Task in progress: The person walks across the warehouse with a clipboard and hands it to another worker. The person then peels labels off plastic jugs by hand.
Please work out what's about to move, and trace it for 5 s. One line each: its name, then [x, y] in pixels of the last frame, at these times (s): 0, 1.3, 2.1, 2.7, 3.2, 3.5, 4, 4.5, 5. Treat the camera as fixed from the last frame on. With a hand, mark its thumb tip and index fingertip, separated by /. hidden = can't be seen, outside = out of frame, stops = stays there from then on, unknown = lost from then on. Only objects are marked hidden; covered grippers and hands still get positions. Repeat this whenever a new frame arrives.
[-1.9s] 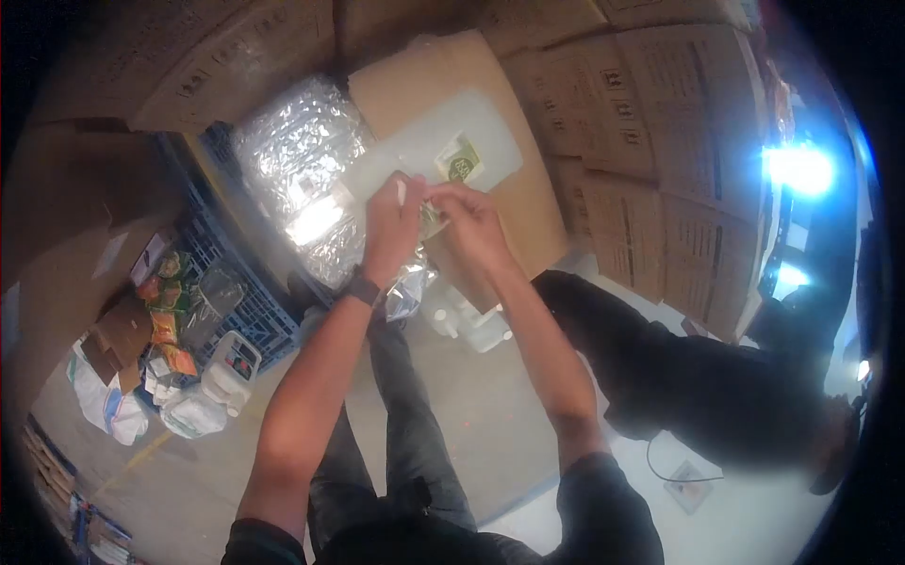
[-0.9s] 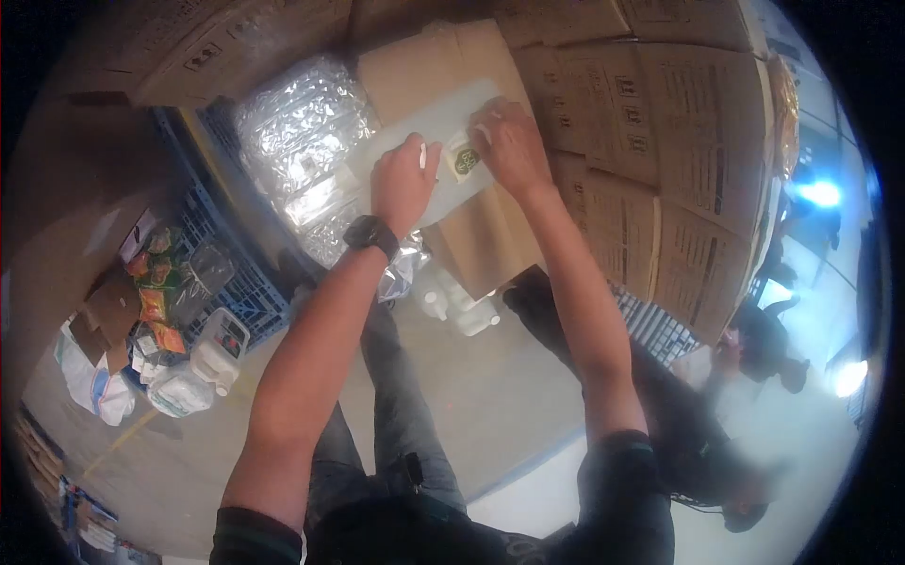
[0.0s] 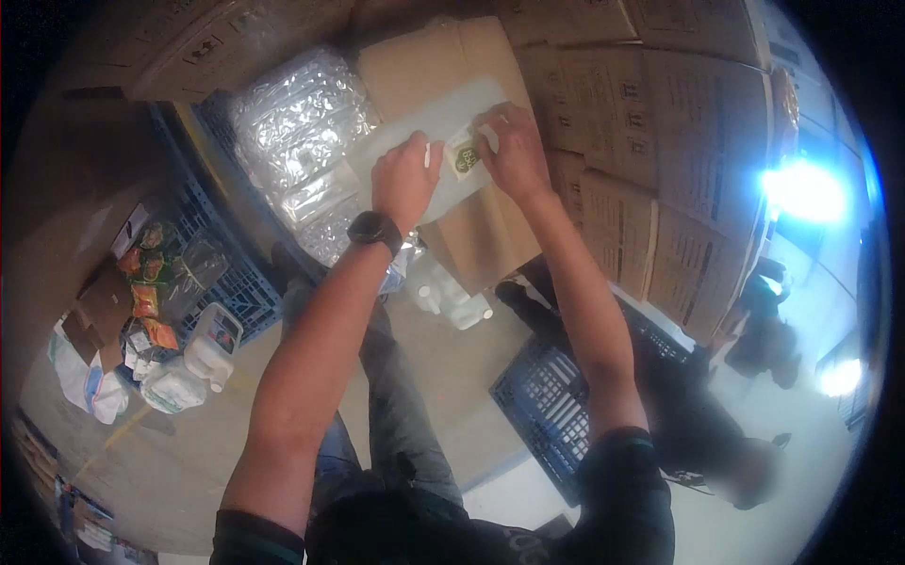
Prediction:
crumpled label scraps: [427, 154] [428, 157] [412, 152] [416, 179] stops
left hand: [441, 144]/[423, 154] [440, 145]/[422, 154] [433, 145]/[431, 165] [434, 171]/[425, 173] stops
right hand: [482, 137]/[481, 123] [477, 160]/[483, 151] [477, 180]/[475, 172] [465, 184]/[469, 169] [463, 182]/[468, 170] [471, 177]/[474, 172] [466, 189]/[465, 181] [475, 188]/[472, 174] [462, 185]/[464, 178]

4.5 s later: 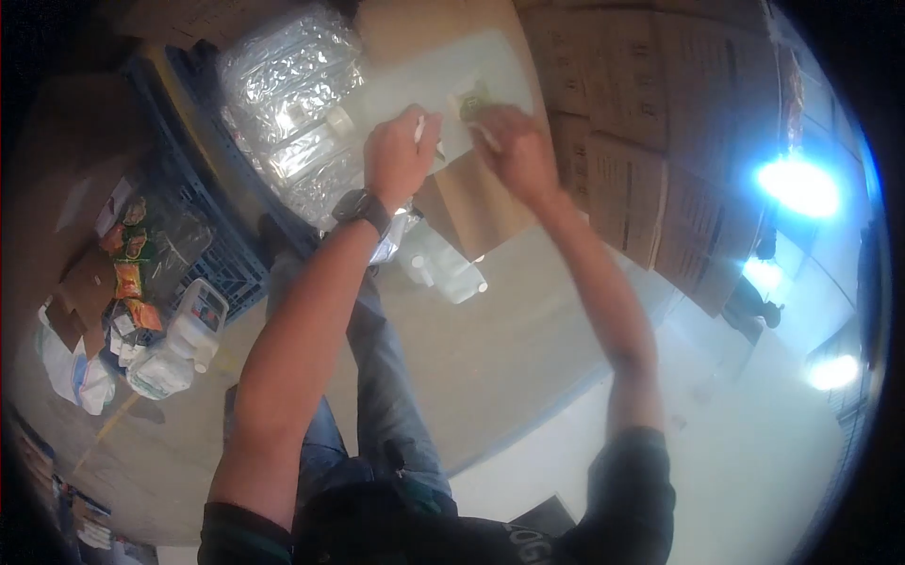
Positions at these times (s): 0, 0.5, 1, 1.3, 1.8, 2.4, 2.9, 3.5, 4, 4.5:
green and white label: [474, 102] [474, 102] [474, 102] [475, 100] [446, 175] hidden hidden hidden hidden hidden
crumpled label scraps: [420, 130] [421, 130] [422, 129] [420, 130] [425, 150] [387, 141] stops
left hand: [440, 117]/[428, 123] [439, 118]/[428, 124] [440, 118]/[428, 126] [439, 120]/[425, 127] [442, 143]/[444, 151] [410, 132]/[404, 140] [411, 130]/[402, 135] stops
right hand: [480, 136]/[478, 120] [466, 133]/[469, 126] [573, 63]/[580, 54] [462, 126]/[467, 117] [463, 185]/[463, 175] [502, 110]/[503, 101] [493, 120]/[497, 111] [492, 119]/[498, 104] [498, 112]/[504, 106] [461, 142]/[461, 136]

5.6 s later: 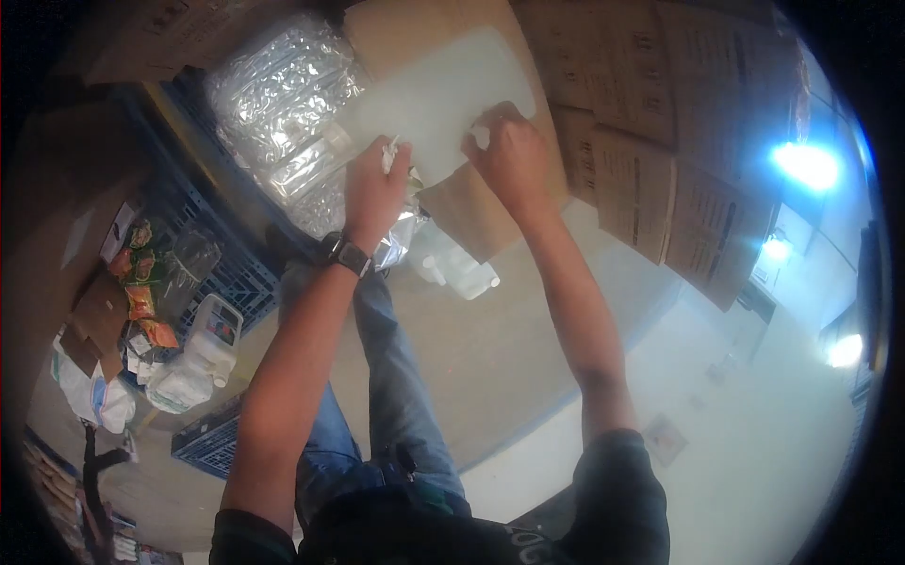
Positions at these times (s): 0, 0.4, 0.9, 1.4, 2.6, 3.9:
translucent white plastic jug: [436, 105] [436, 105] [436, 105] [436, 105] [436, 105] [458, 349]
crumpled label scraps: [392, 154] [393, 153] [393, 155] [390, 154] [403, 218] [244, 382]
left hand: [410, 145]/[398, 149] [409, 145]/[395, 145] [410, 144]/[398, 146] [407, 144]/[398, 149] [413, 198]/[416, 215] [247, 369]/[247, 367]
right hand: [470, 142]/[482, 131] [474, 141]/[483, 129] [471, 142]/[481, 127] [480, 140]/[485, 131] [416, 260]/[415, 234] [451, 339]/[444, 341]

